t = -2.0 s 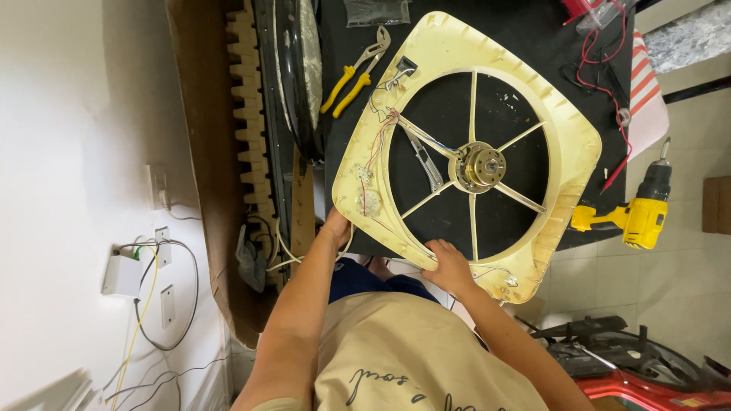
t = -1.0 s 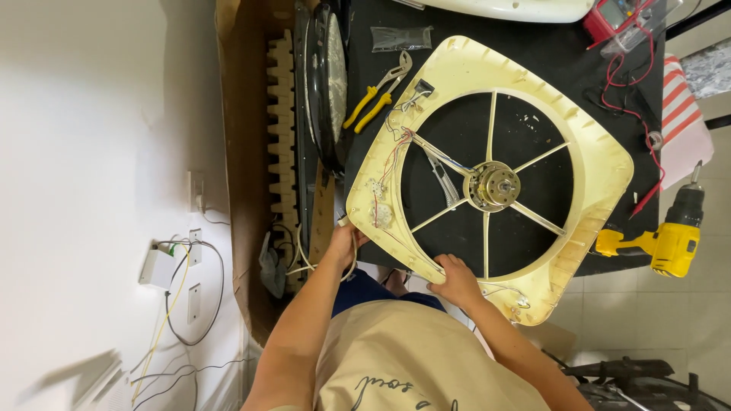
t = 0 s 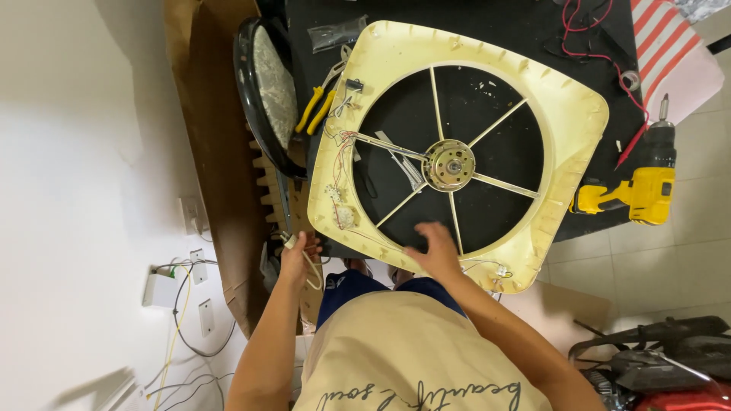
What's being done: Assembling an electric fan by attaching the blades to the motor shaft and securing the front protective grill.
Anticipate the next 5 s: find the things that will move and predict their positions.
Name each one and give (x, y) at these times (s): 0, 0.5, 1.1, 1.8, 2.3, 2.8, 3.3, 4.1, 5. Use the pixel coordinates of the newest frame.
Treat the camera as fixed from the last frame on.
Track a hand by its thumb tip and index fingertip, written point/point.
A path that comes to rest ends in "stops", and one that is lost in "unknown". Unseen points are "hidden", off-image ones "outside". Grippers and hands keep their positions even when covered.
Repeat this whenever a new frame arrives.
white power cord with plug: (291, 241) (291, 256) (295, 272) (292, 265) (319, 268) (330, 274) stops
left hand: (304, 231)/(311, 234) (308, 246)/(312, 250) (313, 262)/(311, 265) (303, 266)/(291, 266) (315, 276)/(310, 267) (321, 277)/(317, 295) (398, 308)/(389, 313) (428, 306)/(420, 311) (502, 314)/(492, 321)
right hand: (406, 250)/(420, 227) (442, 188)/(465, 147) (441, 190)/(466, 149) (473, 262)/(480, 254) (468, 318)/(474, 312) (517, 299)/(503, 298) (576, 307)/(572, 297) (608, 295)/(602, 292) (673, 247)/(664, 244)

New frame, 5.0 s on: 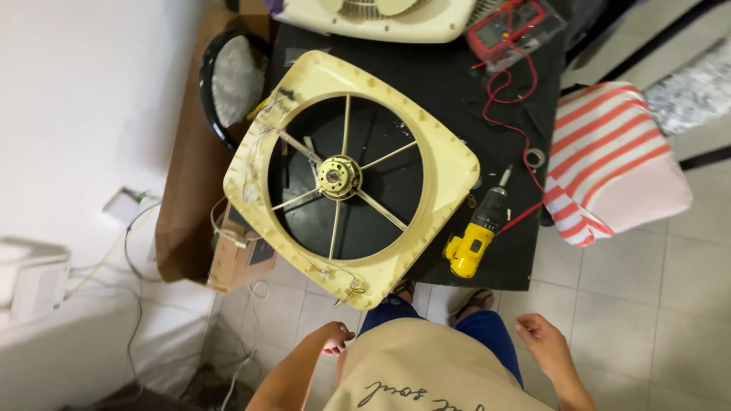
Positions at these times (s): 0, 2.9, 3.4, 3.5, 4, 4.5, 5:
cream five-blade fan propeller: (371, 6) outside outside outside (382, 6) (407, 81) (418, 143)
right hand: (517, 324)/(516, 320) outside/(414, 2) outside outside (466, 49)/(453, 40) (505, 112)/(490, 105) (532, 167)/(514, 155)

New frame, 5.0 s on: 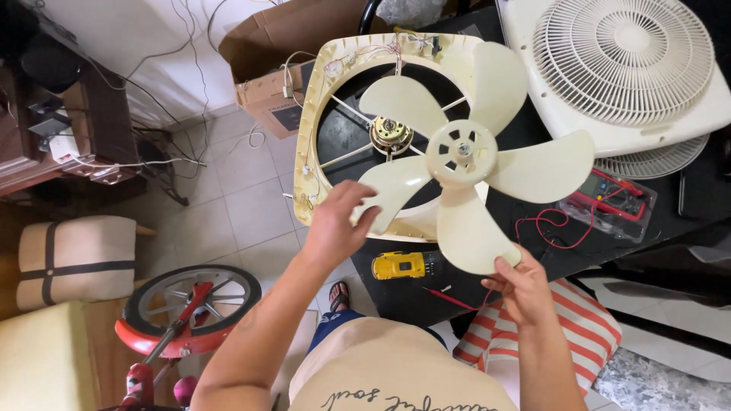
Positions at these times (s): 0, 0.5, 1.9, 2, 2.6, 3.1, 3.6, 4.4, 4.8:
cream five-blade fan propeller: (463, 152) (396, 185) (359, 129) (370, 129) (390, 128) (391, 128) (392, 134) (386, 114) (388, 119)
left hand: (377, 208)/(378, 193) (391, 197)/(403, 181) (264, 192)/(264, 184) (264, 192)/(266, 185) (238, 128)/(241, 124) (269, 134)/(274, 129) (323, 110)/(323, 110) (335, 121)/(337, 123) (328, 115)/(332, 121)
right hand: (498, 259)/(499, 242) (445, 287)/(444, 267) (352, 214)/(360, 206) (358, 211)/(366, 204) (355, 192)/(370, 190) (359, 191)/(372, 189) (358, 190)/(366, 192) (365, 123)/(405, 117) (366, 121)/(409, 113)

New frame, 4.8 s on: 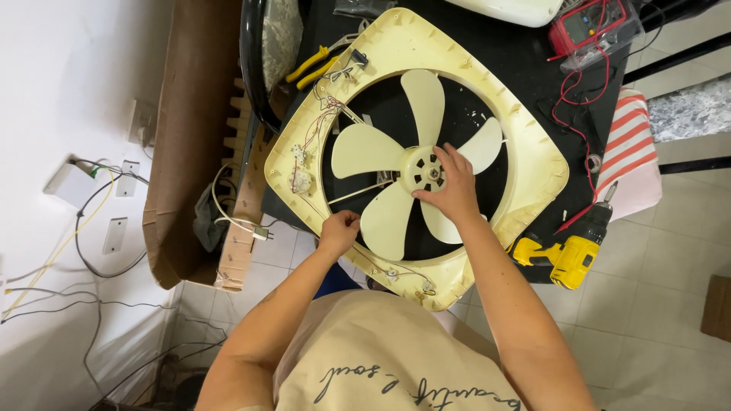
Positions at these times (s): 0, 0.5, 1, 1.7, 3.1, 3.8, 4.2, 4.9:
left hand: (358, 221)/(359, 218) (351, 219)/(354, 220) (358, 220)/(362, 222) (362, 238)/(364, 238) (357, 252)/(357, 252) (354, 252)/(354, 252) (351, 250)/(353, 251) (358, 251)/(356, 250)

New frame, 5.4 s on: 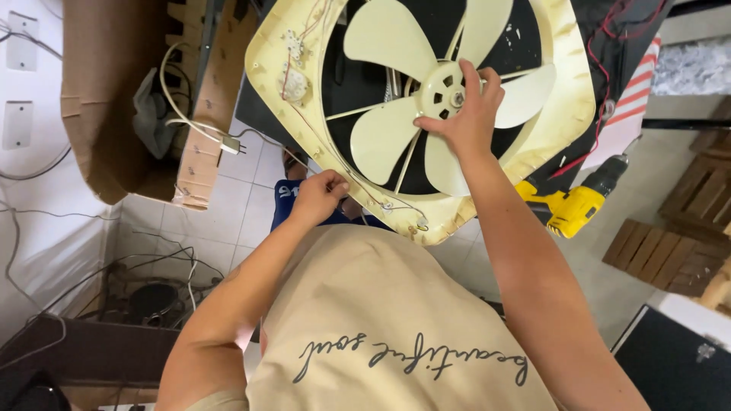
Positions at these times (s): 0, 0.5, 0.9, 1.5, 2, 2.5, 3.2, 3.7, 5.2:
right hand: (416, 119)/(459, 65) (415, 120)/(459, 65) (414, 121)/(457, 64) (414, 121)/(460, 56) (408, 123)/(457, 60) (437, 108)/(465, 78) (445, 109)/(457, 95) stops

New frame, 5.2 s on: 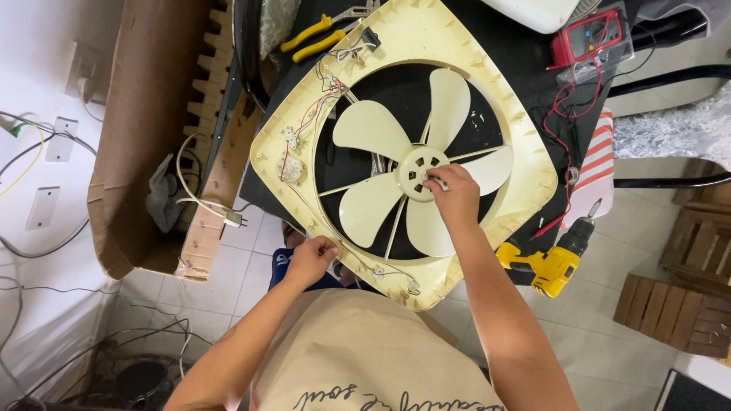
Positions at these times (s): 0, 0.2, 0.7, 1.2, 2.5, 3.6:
left hand: (334, 251)/(333, 251) (333, 251)/(332, 252) (334, 250)/(333, 251) (333, 251)/(331, 253) (332, 248)/(331, 250) (334, 229)/(334, 228)

